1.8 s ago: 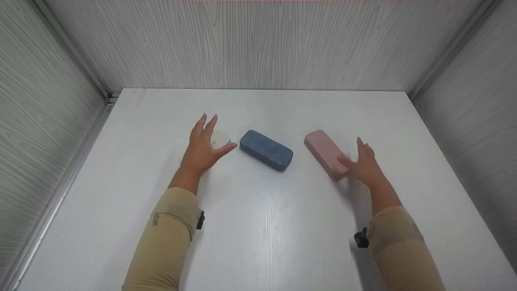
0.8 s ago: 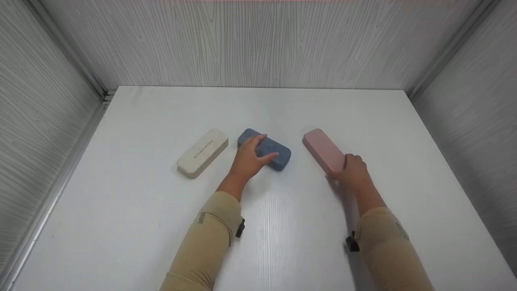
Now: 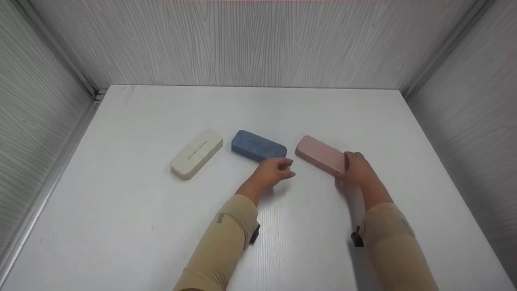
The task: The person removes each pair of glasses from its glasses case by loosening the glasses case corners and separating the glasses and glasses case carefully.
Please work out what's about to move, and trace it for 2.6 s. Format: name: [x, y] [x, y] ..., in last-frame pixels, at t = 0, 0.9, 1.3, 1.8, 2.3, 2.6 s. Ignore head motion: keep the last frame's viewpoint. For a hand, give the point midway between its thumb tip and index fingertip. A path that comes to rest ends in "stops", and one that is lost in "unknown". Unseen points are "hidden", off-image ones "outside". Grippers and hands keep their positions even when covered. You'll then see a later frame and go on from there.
left hand: [290, 163] [296, 148] [296, 148] [302, 154] [304, 152] [297, 148]
right hand: [337, 159] [343, 161] [347, 161] [348, 162] [348, 161] [344, 156]

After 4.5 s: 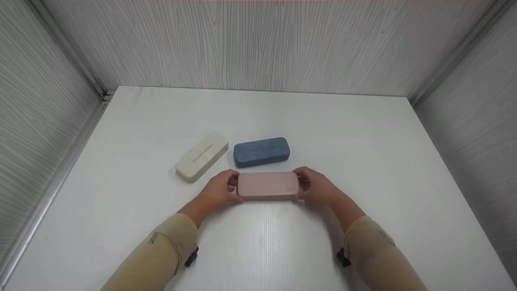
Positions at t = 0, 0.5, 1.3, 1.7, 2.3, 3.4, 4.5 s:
right hand: [289, 182] [288, 181] [286, 181] [285, 182] [285, 181] [285, 173] [286, 161]

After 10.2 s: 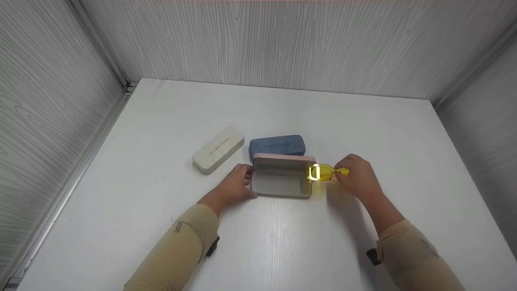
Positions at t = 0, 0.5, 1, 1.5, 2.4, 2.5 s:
yellow sunglasses: [334, 172] [348, 174] [353, 177] stops
right hand: [332, 168] [347, 170] [352, 172] [353, 172] [322, 157] [319, 155]

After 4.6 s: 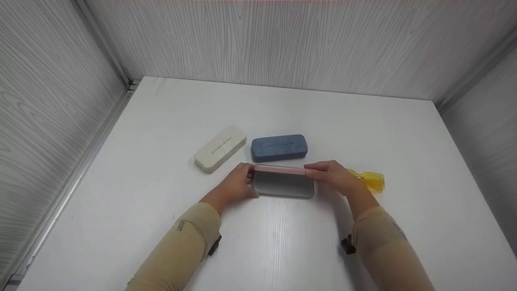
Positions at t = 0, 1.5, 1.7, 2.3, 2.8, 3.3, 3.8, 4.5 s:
pink glasses case: [284, 181] [284, 181] [285, 182] [285, 182] [285, 182] [290, 177] [312, 153] [347, 146]
left hand: [254, 177] [255, 178] [255, 178] [256, 178] [256, 179] [261, 171] [282, 147] [317, 138]
right hand: [300, 165] [300, 178] [299, 179] [302, 179] [303, 180] [306, 174] [330, 152] [363, 144]

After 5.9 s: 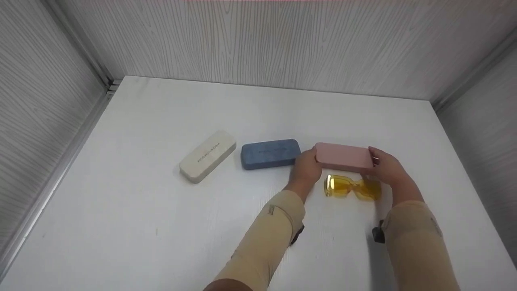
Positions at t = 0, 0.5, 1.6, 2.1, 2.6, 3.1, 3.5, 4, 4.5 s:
blue glasses case: [270, 154] [270, 154] [270, 154] [271, 154] [271, 154] [270, 157] [272, 161] [272, 173] [272, 179]
left hand: [314, 147] [315, 151] [248, 144] [240, 148] [243, 151] [242, 153] [243, 156] [243, 167] [243, 175]
right hand: [361, 154] [366, 147] [311, 142] [294, 148] [290, 147] [289, 151] [292, 153] [293, 167] [292, 174]

